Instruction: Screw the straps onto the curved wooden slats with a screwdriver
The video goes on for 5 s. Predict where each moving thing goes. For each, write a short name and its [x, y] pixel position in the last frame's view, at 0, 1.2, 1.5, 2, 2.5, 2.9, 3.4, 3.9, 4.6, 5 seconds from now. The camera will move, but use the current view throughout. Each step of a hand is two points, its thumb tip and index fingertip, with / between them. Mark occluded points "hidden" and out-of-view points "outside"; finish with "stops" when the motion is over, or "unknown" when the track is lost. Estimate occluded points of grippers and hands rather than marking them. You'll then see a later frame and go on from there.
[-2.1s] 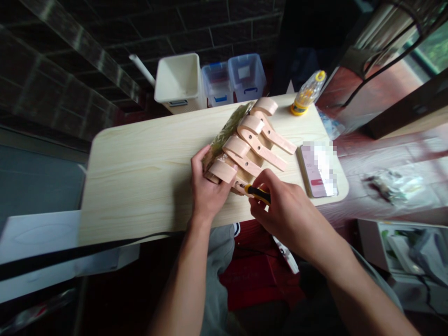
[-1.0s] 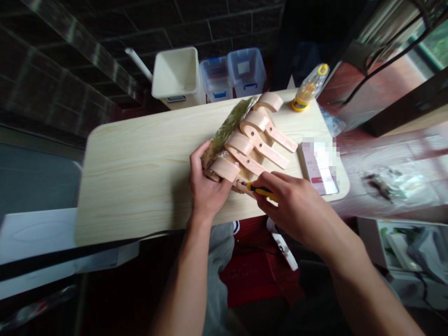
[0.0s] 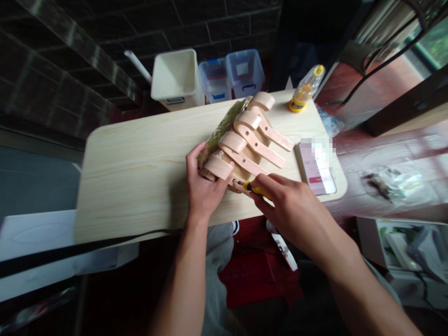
right hand: [258, 196]/[253, 196] [249, 193]/[244, 194] [247, 192]/[245, 196] [255, 198]/[246, 194] [252, 194]/[249, 194] [256, 199]/[250, 194] [250, 193]/[248, 195] stops

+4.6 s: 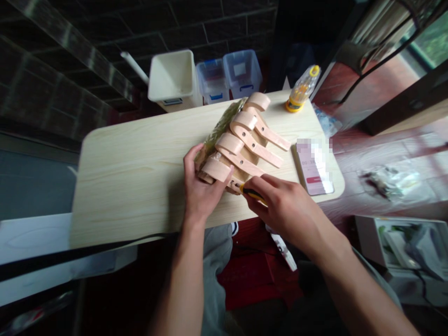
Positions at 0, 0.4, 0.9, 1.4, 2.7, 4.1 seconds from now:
yellow and black screwdriver: [251, 193] [250, 192] [252, 194] [249, 193] [250, 191] [248, 185]
left hand: [235, 171]/[205, 146] [231, 169]/[203, 148] [231, 170]/[204, 147] [232, 170]/[204, 149] [232, 168]/[204, 148] [237, 187]/[209, 146]

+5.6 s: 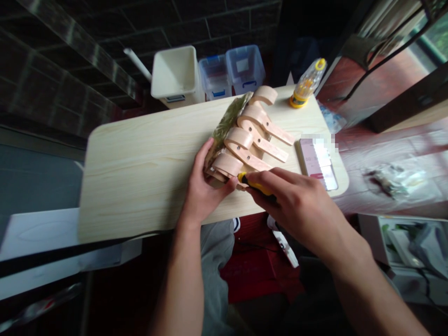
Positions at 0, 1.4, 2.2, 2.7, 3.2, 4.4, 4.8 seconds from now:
right hand: [254, 192]/[251, 196] [249, 193]/[247, 190] [249, 189]/[248, 183] [247, 186]/[252, 186] [252, 191]/[247, 188] [248, 193]/[245, 185] [249, 192]/[251, 193]

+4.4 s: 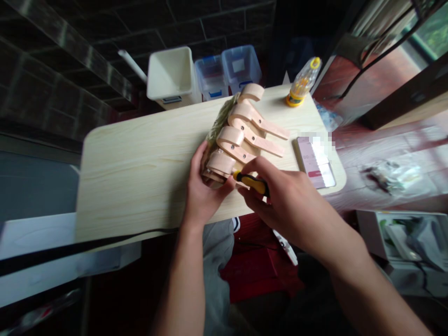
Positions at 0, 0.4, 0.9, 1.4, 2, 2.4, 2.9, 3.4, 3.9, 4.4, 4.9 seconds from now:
yellow and black screwdriver: [250, 181] [254, 183] [259, 179] [264, 182] [260, 181] [255, 183] [253, 184] [266, 179] [249, 180] [243, 178] [244, 177]
left hand: [237, 179]/[207, 142] [241, 182]/[212, 144] [236, 179]/[206, 143] [230, 175]/[205, 142] [230, 174]/[202, 143] [230, 174]/[202, 143] [231, 173]/[203, 144] [234, 178]/[206, 143] stops
right hand: [247, 191]/[244, 183] [248, 190]/[250, 191] [247, 184]/[252, 180] [263, 192]/[258, 185] [265, 191]/[254, 186] [259, 189]/[248, 190] [256, 190]/[246, 190] [264, 185]/[255, 181] [252, 186]/[239, 185] [252, 191]/[231, 184] [252, 192]/[232, 185]

